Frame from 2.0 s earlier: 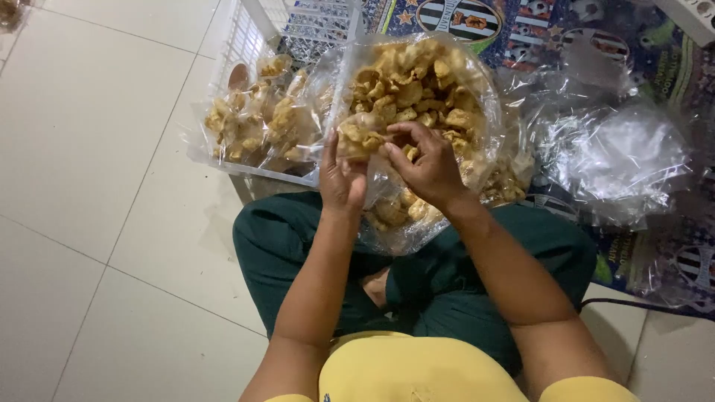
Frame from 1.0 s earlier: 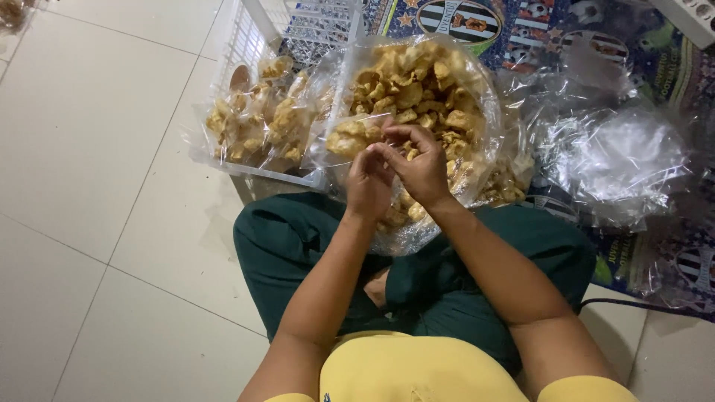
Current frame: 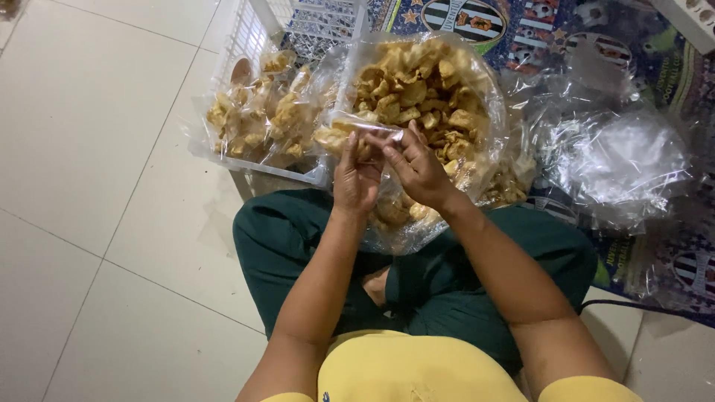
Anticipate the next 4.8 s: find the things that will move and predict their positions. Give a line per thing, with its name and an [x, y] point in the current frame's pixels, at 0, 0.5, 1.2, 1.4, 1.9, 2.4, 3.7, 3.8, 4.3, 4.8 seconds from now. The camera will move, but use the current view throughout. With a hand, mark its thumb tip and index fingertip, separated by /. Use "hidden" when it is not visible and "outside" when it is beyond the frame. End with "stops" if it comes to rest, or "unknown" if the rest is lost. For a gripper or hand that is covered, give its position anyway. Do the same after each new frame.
small clear plastic snack bag: [349, 138] [355, 126] [272, 107] [256, 62] [316, 61] [319, 67] [318, 82] stops
small clear plastic snack bag: hidden hidden hidden hidden hidden hidden hidden hidden [386, 161] [409, 134]
thin stack of empty clear bags: hidden hidden [361, 175] [361, 175] [361, 175] [361, 175] [377, 173] [377, 174] [381, 177] [366, 177]
left hand: [354, 134]/[366, 129] [363, 137]/[380, 142] [276, 119]/[278, 127] [265, 81]/[255, 81] [322, 61]/[313, 64] [317, 49]/[306, 54] [352, 140]/[352, 140] [348, 136]/[350, 138] [357, 148]/[349, 133] [331, 152]/[326, 142]
right hand: [379, 148]/[380, 147] [375, 149]/[376, 145] [365, 176]/[358, 167] [378, 161]/[372, 150] [397, 146]/[394, 131] [432, 145]/[433, 136] [387, 138]/[381, 133] [387, 137]/[382, 135] [403, 121]/[397, 122] [441, 102]/[439, 97]

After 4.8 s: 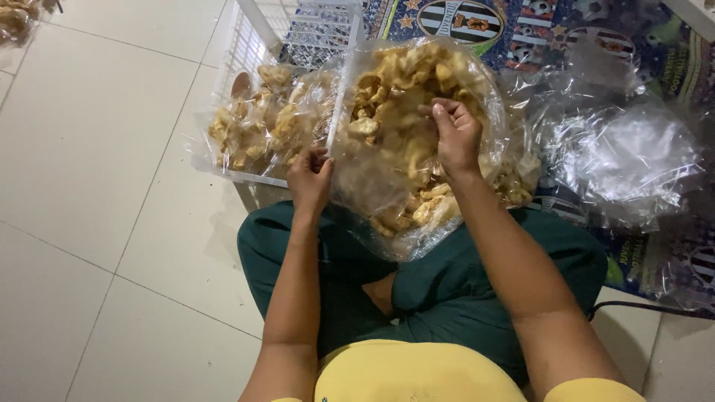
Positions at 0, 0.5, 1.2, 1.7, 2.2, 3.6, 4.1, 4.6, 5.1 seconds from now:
small clear plastic snack bag: [408, 140] [398, 139] [404, 154] [412, 144] [396, 169] [411, 182] [365, 173] [367, 157] [351, 160]
thin stack of empty clear bags: [366, 184] [378, 208] stops
left hand: [331, 161]/[325, 151] [376, 128]/[365, 99] [389, 141]/[386, 138] [346, 154]/[330, 136] [384, 137]/[380, 137] [381, 141]/[389, 146] [386, 128]/[388, 136] [334, 139]/[363, 136] [324, 132]/[343, 125]
right hand: [438, 106]/[437, 101] [432, 105]/[422, 102] [433, 108]/[424, 109] [437, 103]/[435, 102] [411, 132]/[410, 130] [417, 143]/[414, 139] [403, 166]/[403, 163] [371, 178]/[380, 174] [368, 203]/[375, 198]

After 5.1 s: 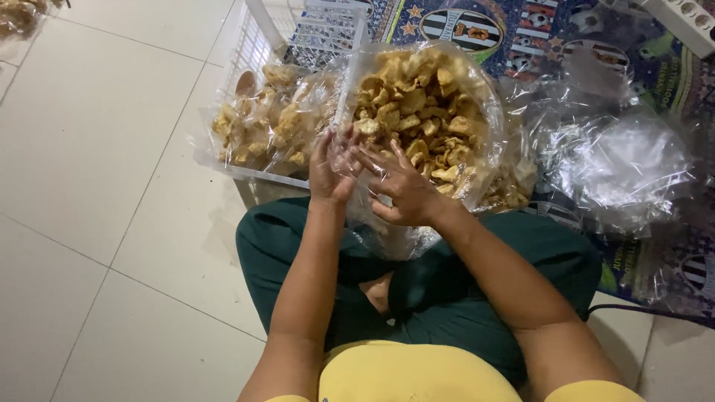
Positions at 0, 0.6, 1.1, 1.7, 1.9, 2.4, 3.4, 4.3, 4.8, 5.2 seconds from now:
small clear plastic snack bag: [352, 159] [343, 163] [337, 163] [333, 163] [331, 162] [349, 153] [373, 155] [375, 156] [368, 148] [367, 143]
handful of golden crackers: hidden hidden hidden hidden hidden [410, 127] [401, 132] [394, 147] [380, 146] [360, 142]
left hand: [326, 130]/[345, 124] [306, 132]/[315, 132] [299, 134]/[309, 133] [295, 135]/[304, 135] [293, 139]/[306, 143] [309, 143]/[332, 143] [334, 157]/[369, 138] [333, 159]/[371, 141] [323, 145]/[350, 125] [334, 134]/[350, 114]
right hand: [368, 200]/[375, 195] [439, 150]/[440, 116] [451, 160]/[460, 123] [459, 149]/[453, 147] [443, 142]/[441, 122] [396, 137]/[403, 107] [386, 142]/[397, 109] [399, 137]/[416, 111] [400, 140]/[398, 137] [394, 161]/[390, 154]

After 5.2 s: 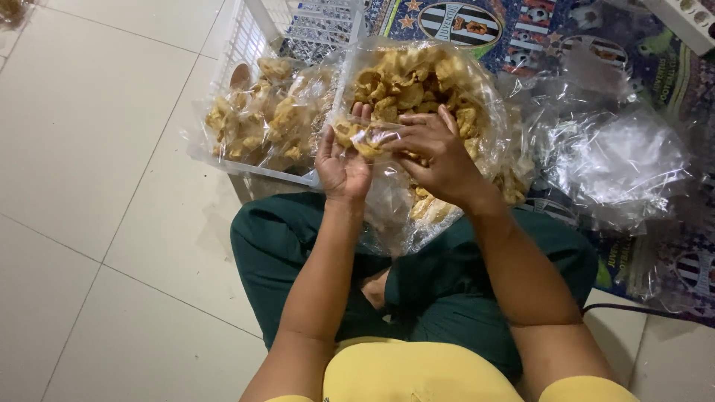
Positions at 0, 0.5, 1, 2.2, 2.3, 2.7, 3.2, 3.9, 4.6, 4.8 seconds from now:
small clear plastic snack bag: [364, 140] [370, 142] [372, 141] [371, 138] [369, 139] [361, 141] [354, 133] [352, 136] [294, 39] [290, 50]
handful of golden crackers: [357, 138] [362, 135] [367, 140] [366, 138] [365, 139] [355, 138] [345, 121] [338, 118] [295, 32] [291, 46]
left hand: [331, 129]/[348, 110] [340, 126]/[359, 107] [344, 126]/[368, 109] [337, 125]/[346, 116] [341, 132]/[349, 121] [326, 130]/[345, 122] [330, 123]/[343, 125] [335, 122]/[354, 120] [299, 74]/[297, 61] [283, 58]/[275, 48]
right hand: [392, 158]/[389, 150] [383, 156]/[384, 150] [391, 147]/[391, 137] [396, 145]/[392, 142] [395, 147]/[391, 143] [382, 150]/[382, 142] [375, 158]/[360, 149] [364, 189]/[356, 157] [391, 145]/[382, 131] [403, 138]/[399, 120]

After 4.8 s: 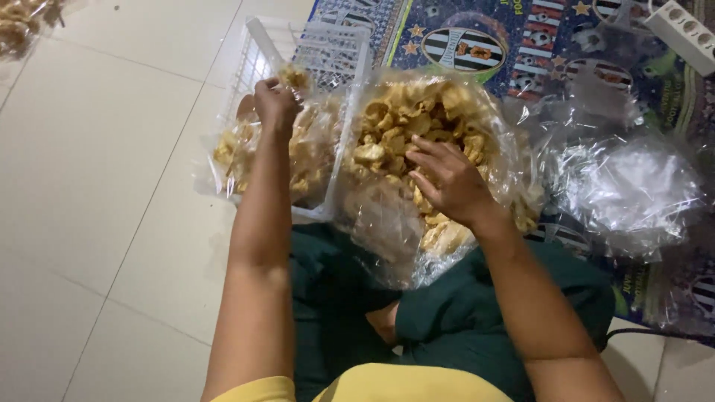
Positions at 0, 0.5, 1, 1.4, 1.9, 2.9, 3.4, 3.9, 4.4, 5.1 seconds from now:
small clear plastic snack bag: [293, 82] [320, 88] stops
small clear plastic snack bag: hidden hidden hidden hidden [386, 212] [422, 236] [405, 234] [381, 228] [354, 179] [351, 191]
handful of golden crackers: [294, 77] [323, 84] stops
left hand: [286, 89]/[277, 79] [313, 105]/[308, 100] [355, 183]/[350, 162] [366, 197]/[361, 182] [366, 191]/[365, 184] [382, 199]/[385, 224] [387, 193]/[395, 201] [378, 180]/[398, 172] [310, 187]/[359, 166] [320, 170]/[341, 154]
right hand: [411, 175]/[406, 157] [420, 195]/[419, 179] [388, 205]/[394, 168] [398, 178]/[396, 171] [392, 175]/[401, 152] [418, 176]/[397, 183] [398, 202]/[402, 202] [401, 205]/[394, 194] [408, 186]/[385, 171] [373, 215]/[352, 214]

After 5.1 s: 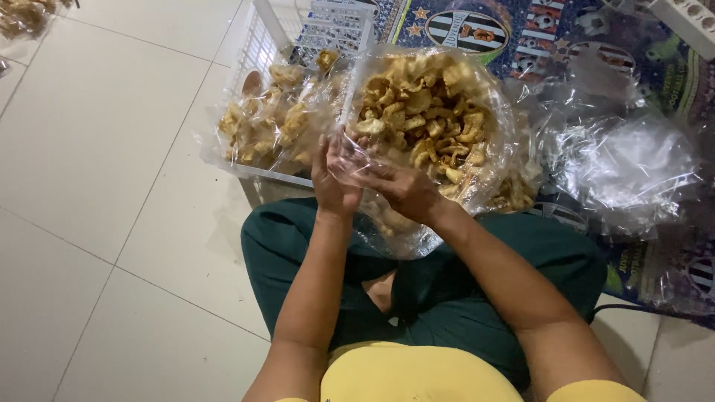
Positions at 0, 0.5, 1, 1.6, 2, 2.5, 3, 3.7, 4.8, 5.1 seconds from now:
small clear plastic snack bag: [352, 160] [352, 169] [354, 172] [357, 161] [341, 159] [346, 159] [359, 157] [351, 159] [368, 160] [363, 160]
curved golden cracker: hidden hidden hidden hidden hidden [410, 119] [377, 161] [347, 162] [364, 166] [357, 168]
left hand: [323, 139]/[343, 125] [330, 144]/[330, 144] [325, 141]/[333, 140] [313, 138]/[320, 133] [297, 141]/[308, 135] [303, 143]/[318, 138] [322, 138]/[340, 135] [318, 143]/[334, 141] [337, 145]/[351, 140] [336, 144]/[349, 143]
right hand: [373, 183]/[353, 181] [370, 189]/[360, 165] [367, 191]/[357, 156] [390, 158]/[384, 149] [454, 130]/[466, 121] [431, 123]/[424, 102] [391, 161]/[383, 149] [456, 169]/[461, 172] [386, 158]/[395, 145] [384, 160]/[397, 158]

